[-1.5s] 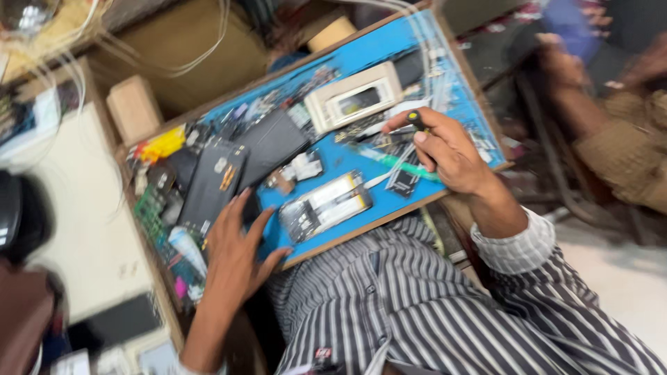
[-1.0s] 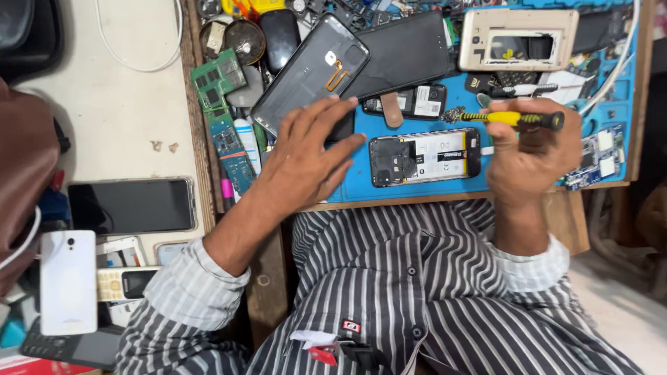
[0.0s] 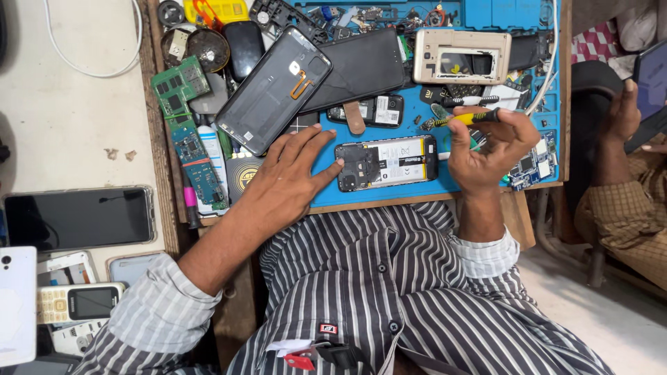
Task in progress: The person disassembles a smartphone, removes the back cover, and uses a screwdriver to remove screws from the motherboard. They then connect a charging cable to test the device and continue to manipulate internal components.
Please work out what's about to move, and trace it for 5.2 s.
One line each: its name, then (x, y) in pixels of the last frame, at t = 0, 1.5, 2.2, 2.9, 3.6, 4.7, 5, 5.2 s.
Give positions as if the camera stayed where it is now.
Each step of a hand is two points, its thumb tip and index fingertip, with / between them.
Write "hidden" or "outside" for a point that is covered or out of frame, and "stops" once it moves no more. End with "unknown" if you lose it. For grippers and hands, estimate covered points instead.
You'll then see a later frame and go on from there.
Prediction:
yellow and black screwdriver: (466, 119) (476, 126) (501, 114) (414, 137) (415, 145) (418, 150) (424, 142) (421, 139)
left hand: (313, 181)/(338, 161) (291, 151)/(307, 137) (297, 157)/(309, 141) (353, 183)/(364, 149) (337, 164)/(347, 148) (339, 175)/(352, 155) (326, 167)/(340, 145) (336, 167)/(341, 142)
right hand: (455, 122)/(503, 114) (466, 123)/(513, 124) (501, 117)/(548, 106) (417, 146)/(446, 114) (417, 148)/(452, 124) (415, 153)/(462, 139) (423, 143)/(467, 126) (420, 143)/(461, 125)

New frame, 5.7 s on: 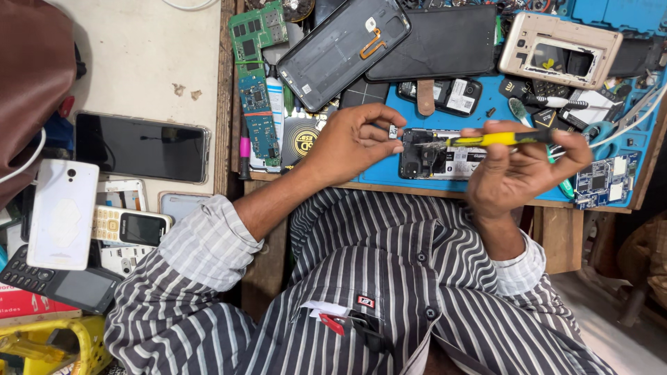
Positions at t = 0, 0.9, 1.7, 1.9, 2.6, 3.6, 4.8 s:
yellow and black screwdriver: (499, 139) (448, 145) (438, 140) (464, 125) (542, 133) (605, 133) (561, 135)
left hand: (398, 149)/(402, 127) (398, 146)/(404, 125) (400, 144)/(399, 131) (388, 138)/(392, 119) (390, 149)/(397, 117) (391, 154)/(398, 126) (417, 166)/(424, 144)
right hand: (496, 140)/(553, 131) (409, 144)/(419, 127) (413, 137)/(419, 131) (439, 124)/(453, 123) (520, 134)/(535, 123) (589, 133)/(617, 124) (557, 133)/(576, 122)

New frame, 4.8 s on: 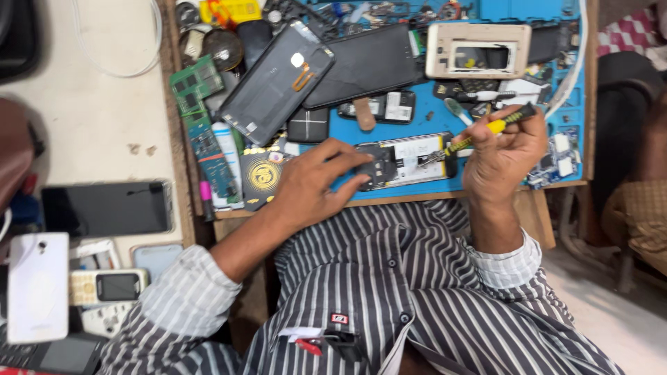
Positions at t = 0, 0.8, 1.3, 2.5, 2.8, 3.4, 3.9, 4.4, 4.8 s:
yellow and black screwdriver: (488, 130) (439, 140) (429, 171) (415, 145) (421, 150) (438, 162) (444, 172) (445, 161) (472, 159)
left hand: (365, 180)/(367, 160) (369, 182)/(371, 177) (368, 180)/(369, 175) (358, 195)/(354, 166) (376, 189)/(374, 178) (366, 180)/(358, 161) (371, 182)/(365, 158) (369, 186)/(368, 164) (371, 192)/(371, 167)
right hand: (482, 130)/(499, 116) (427, 141)/(447, 128) (410, 184)/(441, 159) (414, 134)/(423, 135) (410, 121)/(428, 121) (422, 168)/(475, 160) (421, 176)/(475, 169) (424, 165)/(480, 158) (450, 160)/(511, 155)

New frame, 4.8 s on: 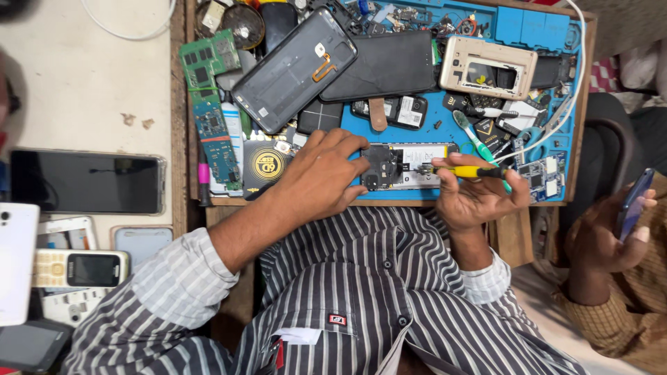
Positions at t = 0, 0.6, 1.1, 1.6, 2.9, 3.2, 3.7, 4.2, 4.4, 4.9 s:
yellow and black screwdriver: (466, 171) (492, 170) (488, 177) (459, 187) (413, 192) hidden hidden hidden hidden hidden
dark grey phone back cover with orange flex cable: (294, 71) (289, 66) (304, 70) (348, 61) stops
left hand: (362, 195)/(364, 169) (299, 118)/(283, 59) (300, 122)/(289, 79) (360, 206)/(372, 182) (357, 198)/(370, 177) (345, 193)/(363, 172) (331, 191)/(353, 169) (332, 187)/(350, 164) stops
right hand: (444, 170)/(505, 171) (473, 165)/(529, 173) (457, 175)/(521, 181) (429, 190)/(496, 186) (385, 216)/(407, 193) (382, 217)/(402, 208) (390, 222)/(424, 201) (400, 215)/(438, 199) (377, 196)/(409, 169) (390, 200)/(417, 179)

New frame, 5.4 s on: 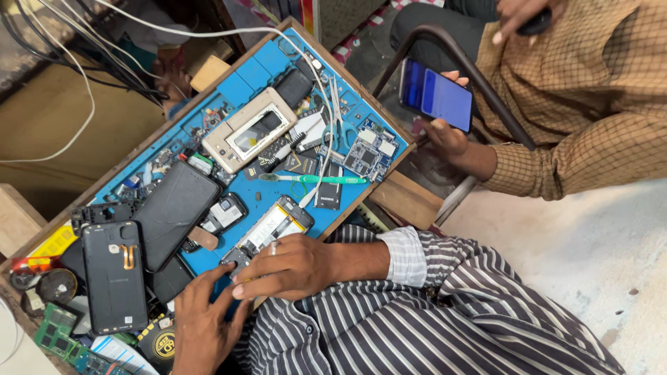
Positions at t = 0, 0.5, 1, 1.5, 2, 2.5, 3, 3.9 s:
yellow and black screwdriver: hidden (394, 105) (456, 63) (458, 48) (470, 46) (462, 28) (460, 25) (451, 67)
left hand: (248, 299)/(240, 280) (245, 292)/(238, 268) (238, 291)/(231, 266) (238, 293)/(233, 269) (235, 292)/(230, 267) (237, 291)/(232, 267) (239, 291)/(234, 269) (247, 286)/(241, 264)
right hand: (257, 291)/(241, 291) (391, 109)/(391, 80) (454, 71)/(468, 14) (455, 51)/outside (467, 45)/outside (457, 28)/outside (455, 26)/outside (455, 68)/(449, 30)

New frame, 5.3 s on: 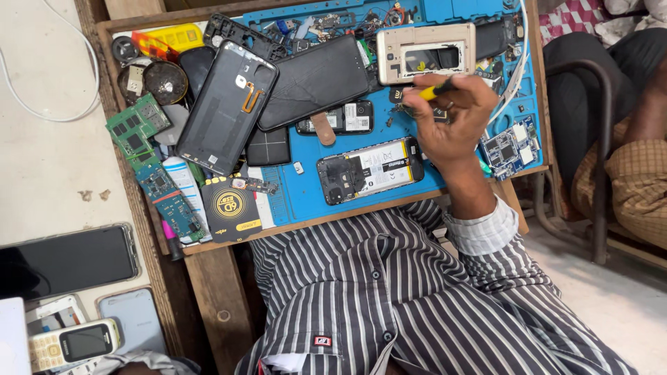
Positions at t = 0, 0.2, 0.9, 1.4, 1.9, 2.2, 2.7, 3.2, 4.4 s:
yellow and black screwdriver: (430, 93) (419, 91) (431, 118) (423, 125) (417, 131) (420, 137) (414, 142) (406, 150) (506, 142)
left hand: outside/(322, 367) (340, 370)/(334, 355) (361, 181)/(354, 157) (360, 172)/(353, 164) (353, 163)/(352, 155) (351, 162)/(352, 154) (353, 164)/(354, 157) (353, 165)/(355, 158) (404, 195)/(404, 182)
right hand: (409, 97)/(454, 80) (401, 95)/(443, 78) (420, 115)/(464, 96) (405, 125)/(457, 108) (405, 134)/(460, 114) (406, 141)/(463, 121) (400, 149)/(455, 130) (392, 160)/(442, 141) (488, 145)/(548, 137)

